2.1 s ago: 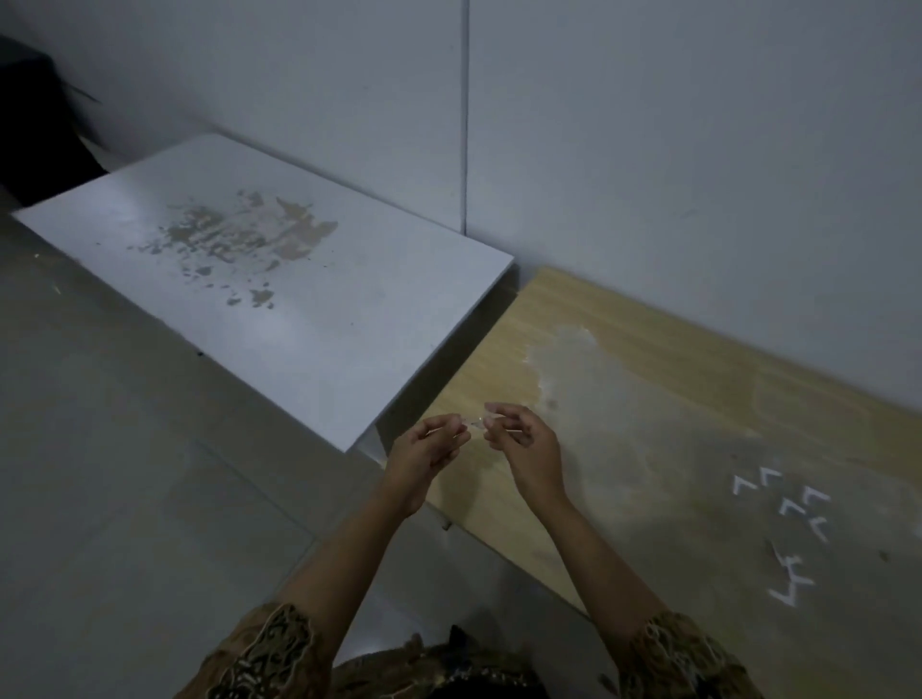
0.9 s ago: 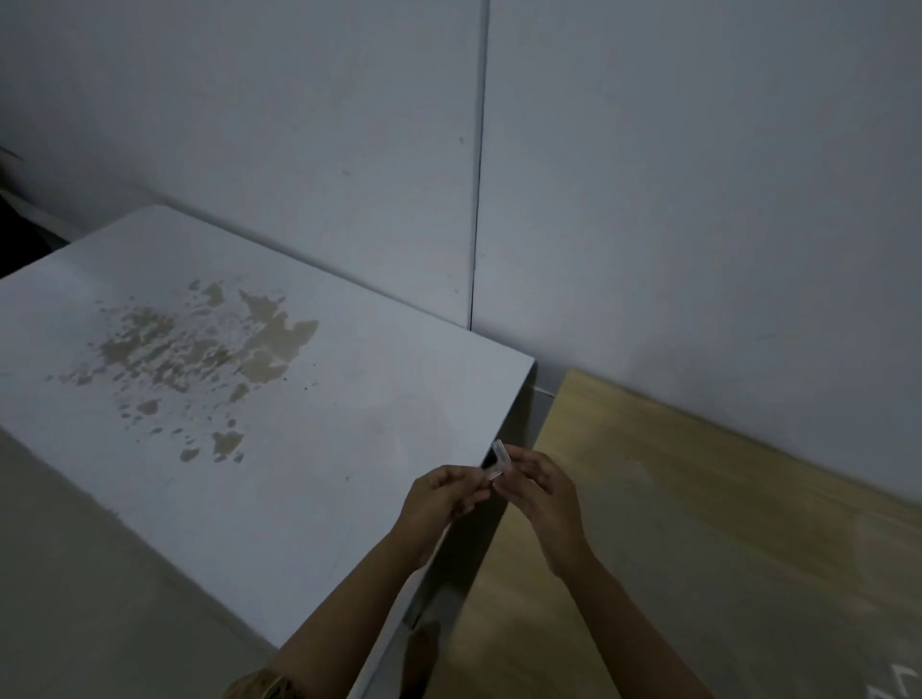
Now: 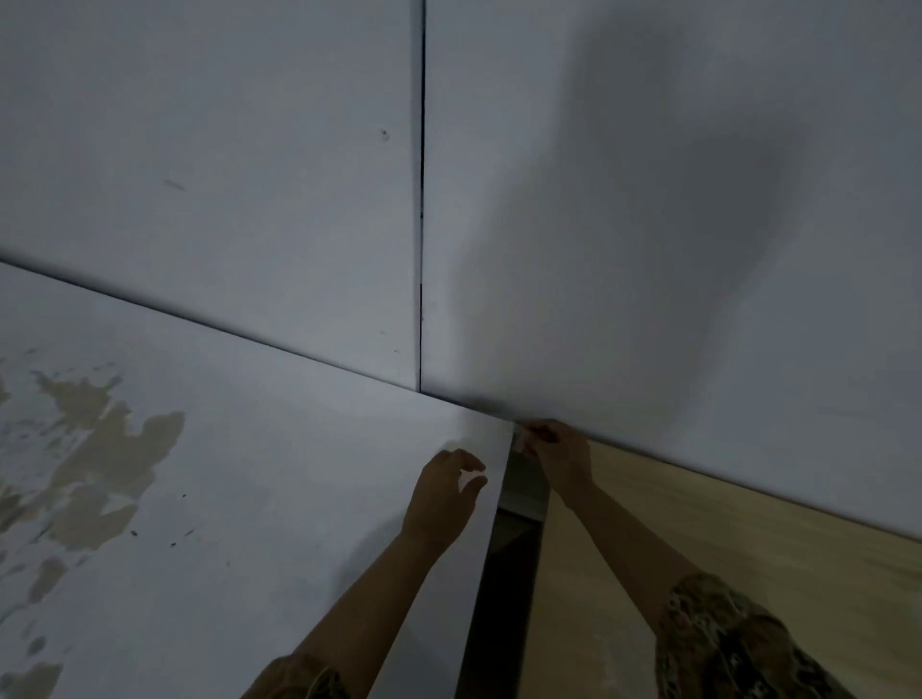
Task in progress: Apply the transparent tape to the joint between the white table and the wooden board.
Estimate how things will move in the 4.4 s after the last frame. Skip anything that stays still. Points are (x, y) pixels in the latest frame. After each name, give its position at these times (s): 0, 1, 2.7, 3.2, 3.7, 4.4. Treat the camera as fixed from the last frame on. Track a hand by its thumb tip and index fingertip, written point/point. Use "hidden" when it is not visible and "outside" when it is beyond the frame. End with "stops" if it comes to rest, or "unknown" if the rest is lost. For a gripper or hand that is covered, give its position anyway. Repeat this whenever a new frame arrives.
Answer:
left hand: (482, 477)/(480, 467) (515, 444)/(497, 419) (504, 409)/(487, 411) (505, 411)/(485, 412) stops
right hand: (532, 440)/(524, 432) (517, 428)/(519, 421) (510, 433)/(506, 438) (510, 425)/(501, 433) (505, 421)/(497, 429) (506, 433)/(500, 440)

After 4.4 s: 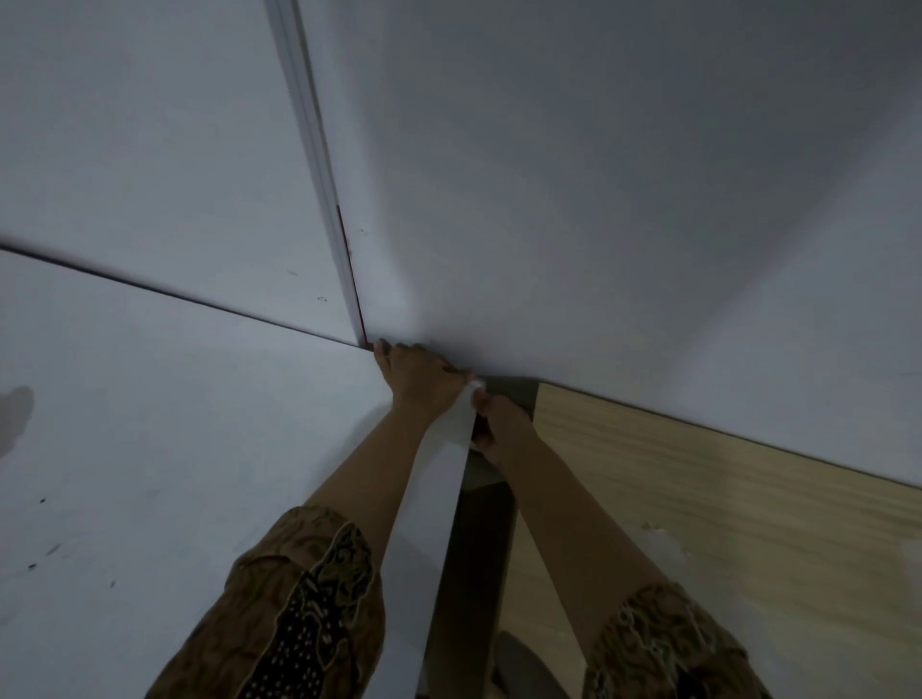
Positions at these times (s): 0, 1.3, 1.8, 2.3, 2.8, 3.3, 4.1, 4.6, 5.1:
left hand: (466, 364)/(442, 372) (455, 396)/(456, 373) (452, 389)/(454, 382) (451, 390)/(443, 374) (453, 395)/(452, 382) (445, 425)/(440, 396) (560, 601)/(578, 618) outside outside
right hand: (472, 393)/(466, 400) (479, 394)/(457, 398) (476, 396)/(457, 399) (474, 381)/(463, 388) (472, 396)/(459, 405) (473, 457)/(461, 439) (649, 647)/(623, 626) outside outside

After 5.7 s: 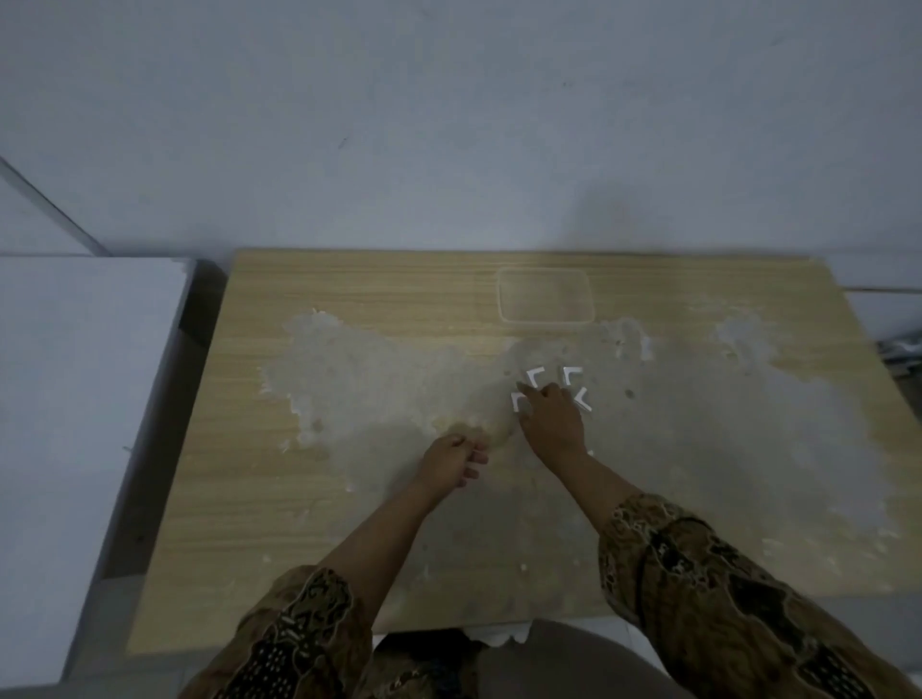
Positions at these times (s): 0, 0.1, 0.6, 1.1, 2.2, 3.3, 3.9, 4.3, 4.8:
clear L-shaped corner protector: (517, 399) (517, 399) (506, 423) (469, 386) (546, 415) (534, 405) (521, 394) (522, 397) (512, 398)
left hand: (470, 439)/(485, 450) (470, 434)/(484, 447) (467, 423)/(475, 427) (462, 387)/(466, 375) (530, 400)/(549, 391) (522, 393)/(538, 379) (511, 391)/(519, 374) stops
right hand: (527, 406)/(523, 382) (526, 403)/(521, 385) (518, 423)/(522, 419) (477, 395)/(479, 397) (565, 403)/(561, 391) (567, 399)/(559, 394) (549, 420)/(546, 407) (548, 413)/(546, 409) (552, 386)/(553, 395)

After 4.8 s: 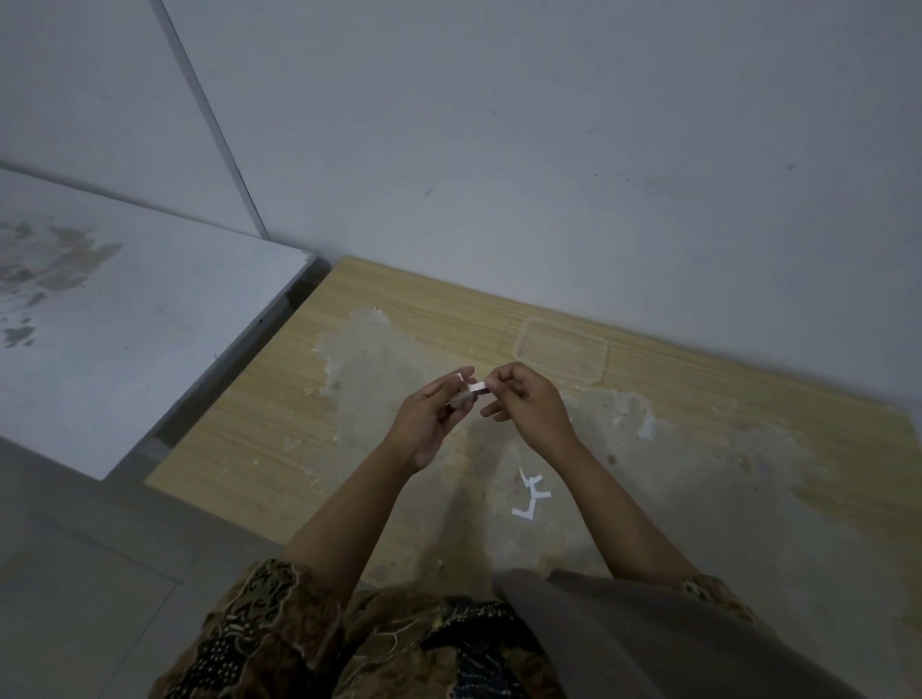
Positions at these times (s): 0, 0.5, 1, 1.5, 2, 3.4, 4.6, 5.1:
clear L-shaped corner protector: (464, 388) (458, 410) (461, 435) (447, 419) (359, 429) (92, 480) (95, 473) (99, 472)
white L-shaped backing paper: (477, 386) (495, 404) (522, 482) hidden hidden hidden hidden hidden
left hand: (459, 378)/(471, 370) (453, 397)/(464, 389) (458, 421)/(471, 413) (432, 408)/(440, 408) (337, 430)/(345, 424) (65, 482)/(82, 484) (79, 479)/(81, 477) (78, 477)/(85, 475)
right hand: (489, 379)/(487, 386) (510, 402)/(511, 409) (527, 495)/(527, 501) (462, 413)/(458, 408) (369, 422)/(370, 418) (100, 480)/(114, 471) stops

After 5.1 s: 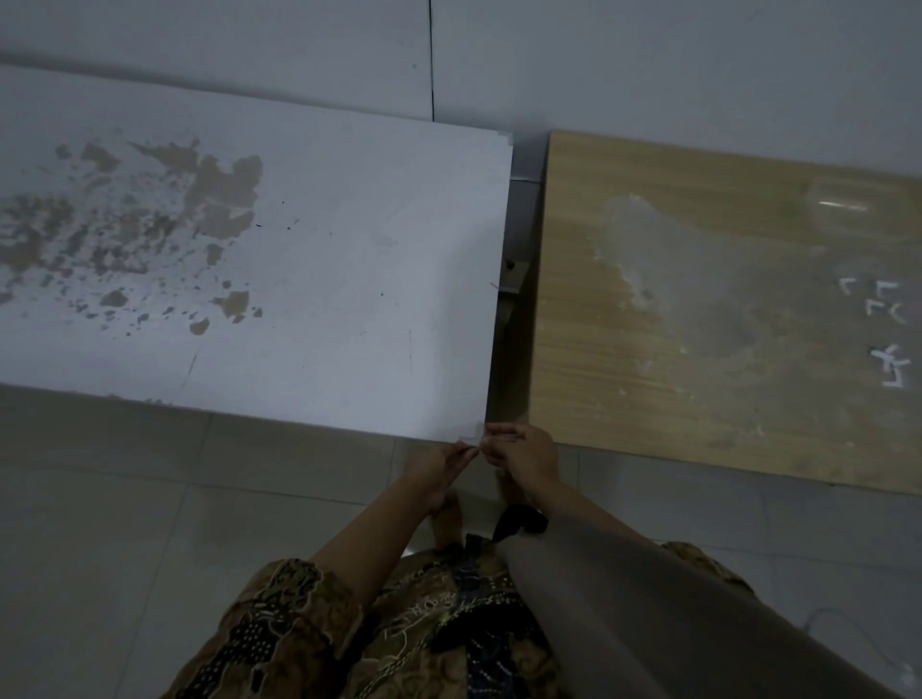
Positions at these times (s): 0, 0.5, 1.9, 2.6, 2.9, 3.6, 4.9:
left hand: (468, 449)/(479, 445) (469, 446)/(472, 445) (463, 443)/(463, 444) (470, 440)/(464, 439) (466, 443)/(461, 445) (433, 413)/(457, 425) (462, 441)/(457, 449)
right hand: (482, 446)/(483, 431) (482, 441)/(484, 430) (486, 419)/(482, 424) (483, 447)/(483, 439) (475, 445)/(479, 444) (465, 447)/(473, 442) (478, 423)/(478, 433)

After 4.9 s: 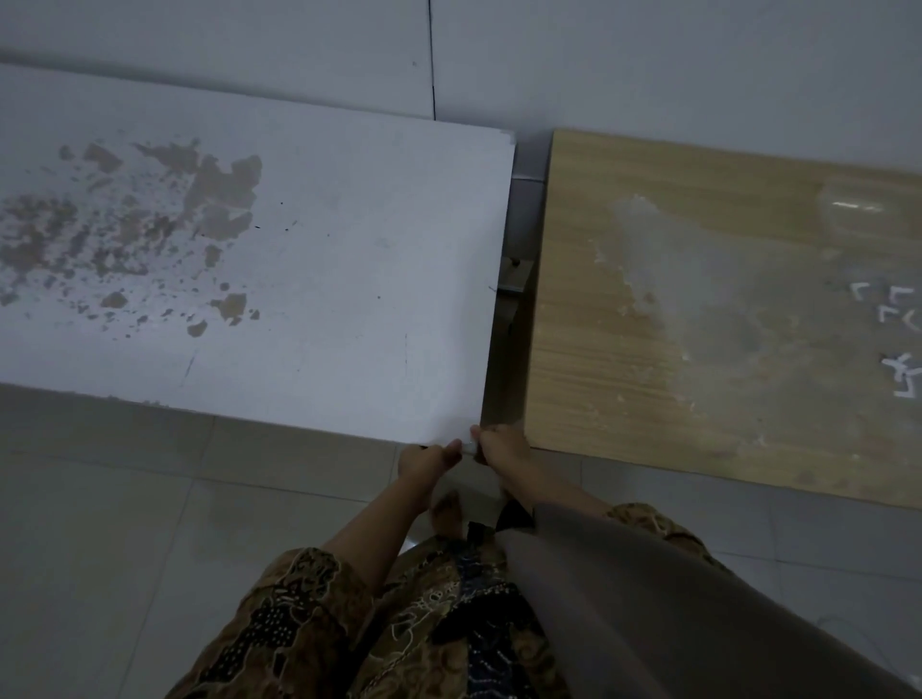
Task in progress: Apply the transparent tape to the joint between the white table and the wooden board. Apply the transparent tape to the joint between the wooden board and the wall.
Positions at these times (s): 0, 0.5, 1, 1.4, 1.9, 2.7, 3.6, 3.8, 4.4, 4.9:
left hand: (457, 446)/(453, 454) (462, 447)/(455, 448) (462, 446)/(454, 448) (463, 445)/(455, 447) (462, 444)/(453, 457) (536, 401)/(540, 442) (904, 429)/outside (912, 381)/outside (905, 324)/(912, 333) (890, 321)/(886, 323)
right hand: (474, 428)/(474, 438) (472, 454)/(474, 447) (471, 449)/(469, 448) (471, 424)/(471, 437) (472, 422)/(478, 436) (580, 423)/(565, 426) outside outside outside outside

